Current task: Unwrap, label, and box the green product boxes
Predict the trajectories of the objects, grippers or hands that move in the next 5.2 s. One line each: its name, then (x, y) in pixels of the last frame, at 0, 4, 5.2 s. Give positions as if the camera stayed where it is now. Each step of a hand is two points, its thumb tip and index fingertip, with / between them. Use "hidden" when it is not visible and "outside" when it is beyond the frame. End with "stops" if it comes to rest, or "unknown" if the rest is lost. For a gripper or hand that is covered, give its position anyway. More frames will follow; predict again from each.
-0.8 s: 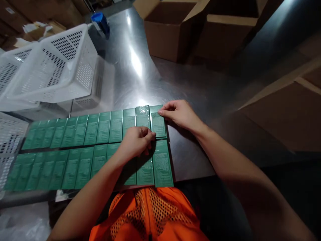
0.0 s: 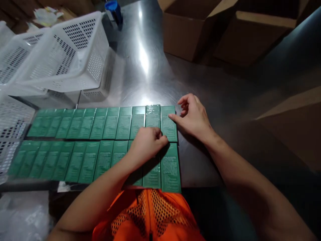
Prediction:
pair of green boxes: (30, 139) (64, 139) (62, 143)
left hand: (165, 137)/(162, 145) (72, 159)/(79, 152) (68, 171)/(69, 175)
right hand: (171, 114)/(175, 104) (68, 110)/(72, 106) (90, 116)/(79, 99)

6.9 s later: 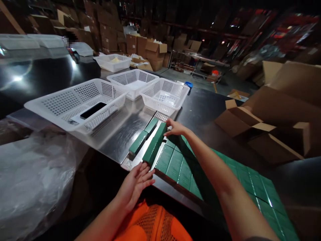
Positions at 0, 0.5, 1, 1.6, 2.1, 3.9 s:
pair of green boxes: (155, 143) (150, 137) (151, 136) stops
pair of green boxes: (170, 146) (170, 146) (170, 146) (169, 143) (164, 150) (155, 136)
pair of green boxes: hidden hidden hidden (179, 152) (179, 152) (164, 146)
left hand: (142, 163)/(146, 163) (143, 164)/(138, 156) (140, 164)/(141, 158) (146, 174)/(147, 171) (153, 173)/(151, 168) (158, 180)/(152, 168)
right hand: (163, 135)/(164, 124) (156, 135)/(161, 123) (156, 136)/(160, 117) (167, 143)/(168, 126) (169, 143)/(168, 127) unknown

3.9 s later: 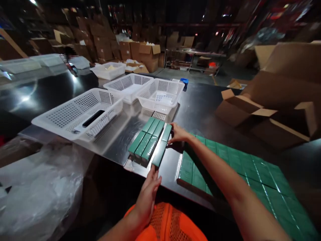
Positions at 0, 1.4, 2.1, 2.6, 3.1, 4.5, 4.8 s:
pair of green boxes: (189, 154) (170, 149) (167, 143) stops
green box: hidden (201, 176) (201, 176) (201, 176) (196, 185) (169, 156) (169, 159)
green box: hidden hidden (196, 143) (199, 147) (196, 151) (188, 145) (186, 143)
left hand: (159, 177)/(154, 168) (156, 175)/(157, 166) (154, 177)/(155, 165) (174, 174)/(181, 177) (182, 184)/(190, 192) (170, 178)/(174, 174) (146, 139)/(147, 133)

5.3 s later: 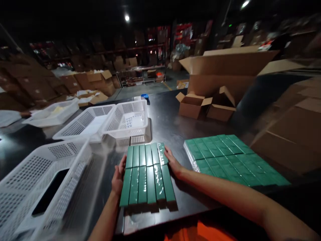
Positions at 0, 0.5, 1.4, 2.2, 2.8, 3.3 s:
pair of green boxes: (200, 159) (200, 159) (201, 160) (176, 167) hidden hidden
pair of green boxes: (209, 158) (209, 158) (209, 158) (209, 158) (178, 166) hidden
pair of green boxes: (218, 157) (218, 157) (218, 157) (218, 157) (218, 157) (214, 167)
left hand: (116, 162)/(127, 155) (123, 161)/(129, 155) (195, 142)/(191, 140) (174, 146)/(168, 143) (177, 144)/(171, 142) (199, 143)/(195, 141)
right hand: (164, 151)/(162, 146) (162, 152)/(163, 147) (214, 187)/(205, 183) (184, 207)/(185, 188) (189, 202)/(189, 186) (218, 188)/(210, 178)

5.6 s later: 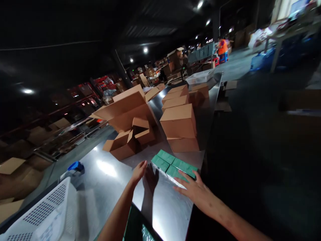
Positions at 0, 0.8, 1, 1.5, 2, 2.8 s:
pair of green boxes: (168, 169) (157, 180) (154, 190) (144, 216) (145, 213) (145, 213)
pair of green boxes: (174, 161) (174, 161) (174, 161) (174, 161) (174, 161) (153, 206)
left hand: (146, 161)/(147, 163) (146, 182)/(144, 168) (139, 191)/(142, 179) (137, 199)/(133, 191) unknown
right hand: (191, 189)/(172, 188) (169, 211)/(165, 201) (171, 206)/(168, 199) outside/(151, 222) (180, 186)/(177, 170) (157, 225)/(160, 219)

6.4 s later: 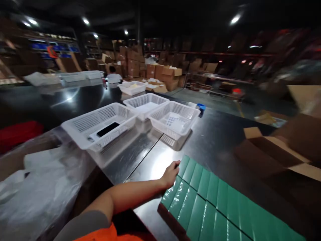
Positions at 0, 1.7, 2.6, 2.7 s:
white label sheet: hidden (176, 126) (141, 206) (143, 219)
left hand: (179, 168)/(182, 162) (180, 118)/(180, 113) unknown

